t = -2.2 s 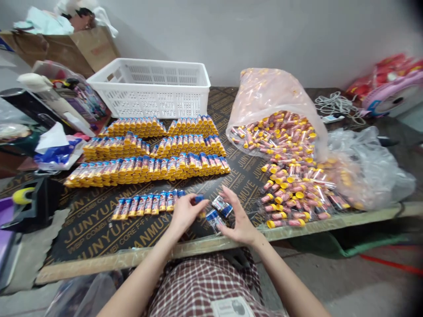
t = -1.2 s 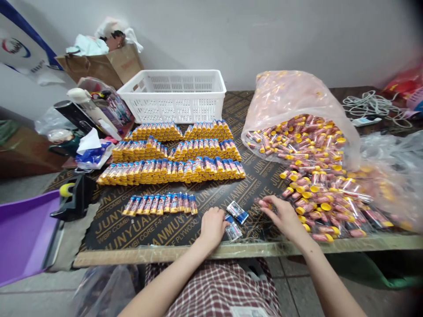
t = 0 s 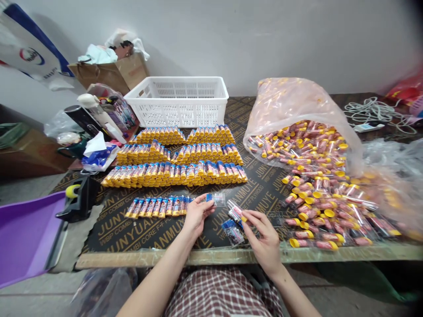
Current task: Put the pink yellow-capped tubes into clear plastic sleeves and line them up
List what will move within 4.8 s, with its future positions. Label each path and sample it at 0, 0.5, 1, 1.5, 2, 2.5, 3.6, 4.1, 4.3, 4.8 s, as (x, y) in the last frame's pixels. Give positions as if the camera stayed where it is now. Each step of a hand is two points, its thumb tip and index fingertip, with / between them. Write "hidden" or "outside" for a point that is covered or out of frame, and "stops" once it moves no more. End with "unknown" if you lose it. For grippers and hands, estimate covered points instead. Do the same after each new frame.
pink yellow-capped tube: (238, 212) (239, 211) (226, 219) (230, 230) (230, 227) (210, 195) (190, 204) stops
pink yellow-capped tube: hidden hidden hidden hidden hidden hidden (269, 191) (243, 212) (238, 214) (226, 222)
clear sleeve with blue end: (215, 199) (216, 202) (220, 210) (228, 223) (228, 220) (207, 193) hidden hidden hidden hidden
left hand: (269, 198)/(263, 194) (266, 196)/(264, 201) (274, 202)/(271, 199) (289, 224)/(287, 221) (285, 218)/(280, 217) (262, 210)/(263, 199) (281, 224)/(278, 224) (268, 201)/(265, 201) (265, 198)/(264, 202) (273, 203)/(271, 200)
right hand: (301, 223)/(295, 211) (301, 223)/(297, 211) (292, 227)/(282, 215) (291, 240)/(283, 210) (287, 240)/(286, 205) (324, 196)/(326, 184) (325, 194)/(322, 186) (304, 222)/(300, 212) (300, 225)/(296, 212) (291, 230)/(282, 216)

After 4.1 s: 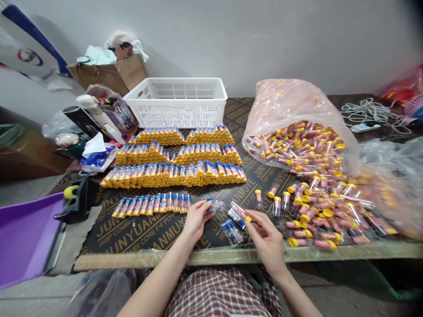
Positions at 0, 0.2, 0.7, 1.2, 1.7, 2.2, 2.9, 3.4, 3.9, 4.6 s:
pink yellow-capped tube: (242, 212) (238, 214) (225, 222) (228, 230) (228, 230) (196, 201) (195, 205) stops
pink yellow-capped tube: (258, 198) (258, 198) (258, 198) (258, 198) (258, 198) (258, 198) (255, 197) (244, 209) (235, 213) (228, 224)
clear sleeve with blue end: (216, 206) (215, 207) (219, 212) (227, 225) (227, 225) (198, 199) hidden hidden hidden hidden
clear sleeve with blue end: hidden hidden hidden hidden hidden hidden (229, 231) (221, 212) (216, 205) (226, 216)
left hand: (268, 201)/(264, 201) (264, 198)/(263, 202) (273, 204)/(270, 200) (288, 223)/(283, 221) (287, 224)/(282, 220) (255, 199)/(249, 198) (279, 222)/(278, 225) (274, 212)/(268, 208) (265, 196)/(264, 200) (284, 214)/(280, 208)
right hand: (303, 222)/(299, 211) (299, 224)/(295, 212) (290, 230)/(281, 216) (288, 241)/(283, 209) (287, 240)/(285, 207) (296, 203)/(302, 185) (305, 195)/(304, 182) (306, 217)/(301, 207) (299, 224)/(293, 213) (290, 230)/(290, 205)

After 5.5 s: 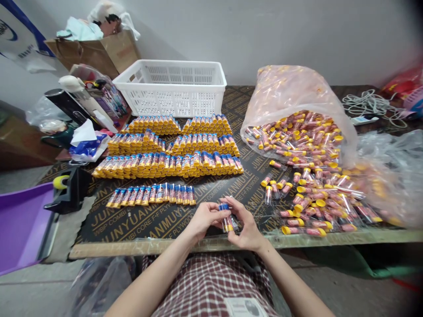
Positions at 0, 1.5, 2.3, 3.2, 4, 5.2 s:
pink yellow-capped tube: (226, 219) (196, 196) stops
pink yellow-capped tube: (266, 180) (244, 195) (225, 205) (225, 219) hidden hidden
pink yellow-capped tube: hidden (272, 196) (272, 196) (272, 196) (270, 190) (239, 198)
clear sleeve with blue end: hidden (220, 203) (212, 194) (224, 213) hidden hidden
left hand: (285, 212)/(285, 212) (272, 202)/(267, 201) (261, 185)/(260, 191) (287, 216)/(285, 209) (264, 191)/(258, 182) (269, 196)/(263, 189)
right hand: (285, 230)/(281, 198) (308, 200)/(301, 191) (293, 212)/(284, 200) (286, 228)/(281, 197) (318, 187)/(321, 180) (302, 208)/(298, 199)

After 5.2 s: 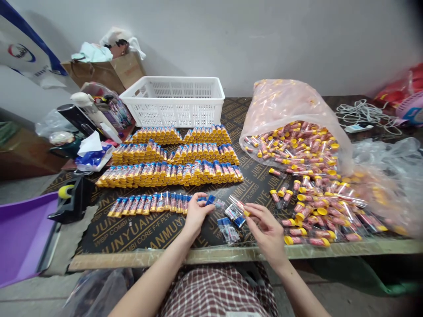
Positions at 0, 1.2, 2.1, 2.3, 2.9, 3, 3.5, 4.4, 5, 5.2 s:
pink yellow-capped tube: (240, 207) (227, 223) (212, 197) (211, 198) (211, 203) stops
pink yellow-capped tube: (275, 197) (275, 197) (275, 197) (273, 197) (269, 197) (266, 198) (236, 210) (226, 228) (230, 221) (218, 192)
clear sleeve with blue end: (215, 203) (225, 217) (213, 195) hidden hidden hidden hidden hidden hidden hidden
clear sleeve with blue end: hidden hidden hidden hidden hidden hidden (213, 198) (224, 221) (228, 216) (220, 191)
left hand: (270, 204)/(263, 198) (285, 217)/(282, 213) (272, 201)/(264, 199) (273, 207)/(269, 200) (276, 221)/(278, 224) (276, 221)/(278, 224) (267, 195)/(264, 196) (284, 220)/(284, 216) (286, 213)/(285, 213) (279, 197)/(272, 198)
right hand: (303, 216)/(298, 207) (287, 231)/(285, 201) (301, 201)/(307, 183) (321, 193)/(326, 184) (319, 199)/(320, 183) (315, 200)/(315, 188) (298, 219)/(294, 206) (288, 236)/(282, 204) (287, 233)/(287, 198) (307, 199)/(312, 181)

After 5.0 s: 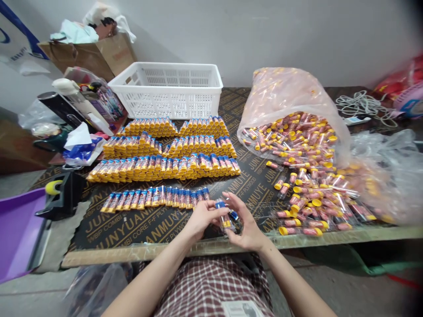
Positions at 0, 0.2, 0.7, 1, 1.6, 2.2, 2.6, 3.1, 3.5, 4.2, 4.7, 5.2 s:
pink yellow-capped tube: (224, 216) (212, 186) (209, 195) stops
pink yellow-capped tube: hidden hidden hidden hidden (247, 209) (225, 211) (212, 218) (214, 231) (199, 229) (143, 226) stops
clear sleeve with blue end: (222, 210) (214, 185) hidden hidden hidden hidden hidden hidden hidden hidden hidden hidden
clear sleeve with blue end: hidden hidden hidden (223, 216) (220, 213) (201, 200) (206, 209) (213, 224) (199, 223) hidden hidden hidden
stack of blue-printed plastic sleeves: (230, 209) (230, 209) (230, 209) (230, 207) hidden hidden (250, 222) stops
left hand: (282, 206)/(281, 206) (275, 190)/(268, 191) (275, 213)/(273, 211) (275, 220)/(275, 219) (274, 211)/(272, 208) (255, 190)/(253, 198) (261, 197)/(259, 195) (274, 221)/(275, 218) (260, 216)/(258, 217) (250, 218)/(250, 200) (275, 220)/(270, 215) (273, 218)/(271, 216)
right hand: (282, 225)/(284, 192) (303, 191)/(309, 174) (330, 179)/(330, 171) (289, 206)/(292, 201) (303, 209)/(302, 196) (291, 217)/(286, 205) (283, 223)/(272, 212) (278, 236)/(269, 204) (267, 231)/(264, 198) (263, 215)/(252, 199) (324, 179)/(331, 174) (318, 186)/(320, 170)

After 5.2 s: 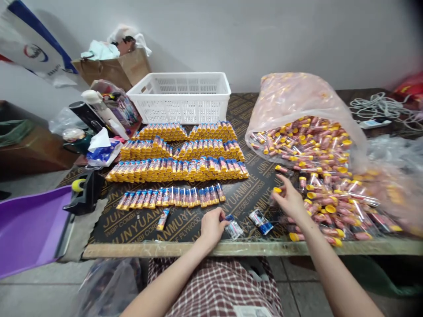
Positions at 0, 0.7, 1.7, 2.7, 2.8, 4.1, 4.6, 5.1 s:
pink yellow-capped tube: (279, 190) (244, 206) (226, 215) (225, 232) (224, 232) (161, 226) stops
pink yellow-capped tube: (282, 169) (282, 169) (282, 169) (282, 169) (282, 169) (285, 177) (245, 214) (236, 217)
clear sleeve with blue end: (231, 224) (231, 218) (214, 207) (223, 225) (223, 226) hidden hidden hidden
clear sleeve with blue end: hidden hidden hidden hidden hidden (230, 229) (223, 220) (216, 210)
left hand: (282, 221)/(279, 219) (277, 218)/(281, 218) (258, 195)/(259, 201) (282, 223)/(278, 222) (282, 223)/(278, 222) (283, 216)/(279, 214) (276, 213)/(271, 211) (263, 198)/(263, 203)
right hand: (328, 190)/(330, 174) (304, 210)/(301, 207) (291, 226)/(284, 216) (284, 241)/(278, 209) (283, 241)/(277, 209) (327, 175)/(328, 164) (304, 215)/(302, 209) (299, 225)/(295, 215)

